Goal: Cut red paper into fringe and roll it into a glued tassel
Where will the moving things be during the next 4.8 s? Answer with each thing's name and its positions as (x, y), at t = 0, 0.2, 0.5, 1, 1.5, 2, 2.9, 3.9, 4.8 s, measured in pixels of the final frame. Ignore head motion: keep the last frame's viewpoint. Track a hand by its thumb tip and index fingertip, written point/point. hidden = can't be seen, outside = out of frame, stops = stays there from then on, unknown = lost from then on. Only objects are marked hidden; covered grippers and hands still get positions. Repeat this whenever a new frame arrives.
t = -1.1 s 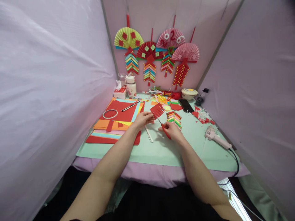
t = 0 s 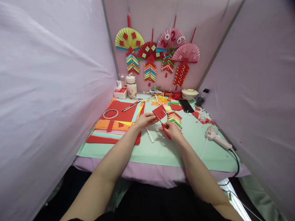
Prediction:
fringed red paper square: (159, 112) (159, 112) (157, 110) (154, 108) (155, 109) (155, 109) (158, 111) (158, 111) (154, 109)
left hand: (157, 116)/(155, 117) (157, 117)/(155, 117) (155, 114)/(153, 115) (152, 112)/(151, 113) (153, 112)/(152, 114) (152, 112)/(152, 113) (156, 115)/(154, 115) (156, 115)/(154, 115) (153, 112)/(151, 113)

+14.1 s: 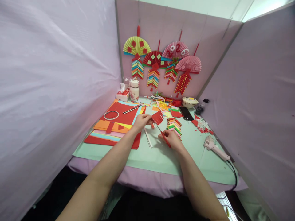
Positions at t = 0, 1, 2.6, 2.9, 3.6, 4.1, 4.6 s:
fringed red paper square: (158, 118) (151, 114) (136, 109) (135, 107) (133, 109) (156, 126) (160, 143)
red-handled scissors: (162, 134) (186, 132) stops
long white strip: (148, 138) (148, 138) (146, 133) (147, 126) (149, 119) (150, 115) (150, 115)
small red paper strip: (153, 126) (153, 126) (153, 126) (150, 123) hidden hidden (153, 115)
left hand: (153, 116)/(153, 118) (146, 112)/(145, 114) (132, 110)/(131, 110) (130, 110)/(129, 110) (128, 109)/(127, 111) (152, 120)/(150, 121) (159, 136)/(159, 135)
right hand: (158, 136)/(164, 139) (183, 136)/(187, 138) (149, 139)/(152, 132) (151, 133)/(149, 128) (149, 117)/(149, 115) (162, 121)/(162, 125) (167, 137)/(168, 141)

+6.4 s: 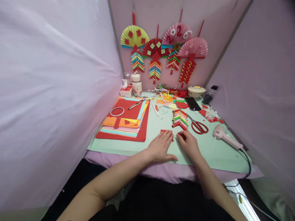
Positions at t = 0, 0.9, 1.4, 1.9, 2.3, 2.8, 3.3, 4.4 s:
fringed red paper square: (166, 133) (166, 135) (169, 138) (170, 139) (170, 139) (170, 139) (168, 138) (173, 141)
white tape roll: (117, 112) (145, 116) (167, 119) (169, 124) (169, 124) (164, 122) (160, 120) (162, 125)
right hand: (178, 135)/(178, 136) (178, 136)/(177, 136) (172, 142)/(169, 138) (177, 124)/(175, 121) (178, 123)/(175, 122) (171, 126)/(167, 124) (170, 139)/(166, 138) (172, 128)/(172, 127)

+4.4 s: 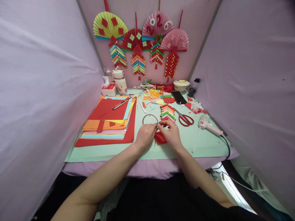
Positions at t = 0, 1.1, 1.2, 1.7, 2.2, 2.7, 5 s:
white tape roll: (150, 123) (149, 132) (149, 136) (152, 140) stops
left hand: (156, 129)/(158, 127) (159, 123)/(156, 127) (161, 125)/(157, 131) (161, 135)/(157, 136) (158, 135)/(154, 138) (158, 136)/(156, 139) (160, 133)/(158, 133)
right hand: (159, 125)/(159, 124) (165, 122)/(164, 123) (166, 124)/(165, 126) (166, 130)/(165, 132) (166, 130)/(165, 132) (165, 131)/(165, 132) (163, 137)/(159, 134)

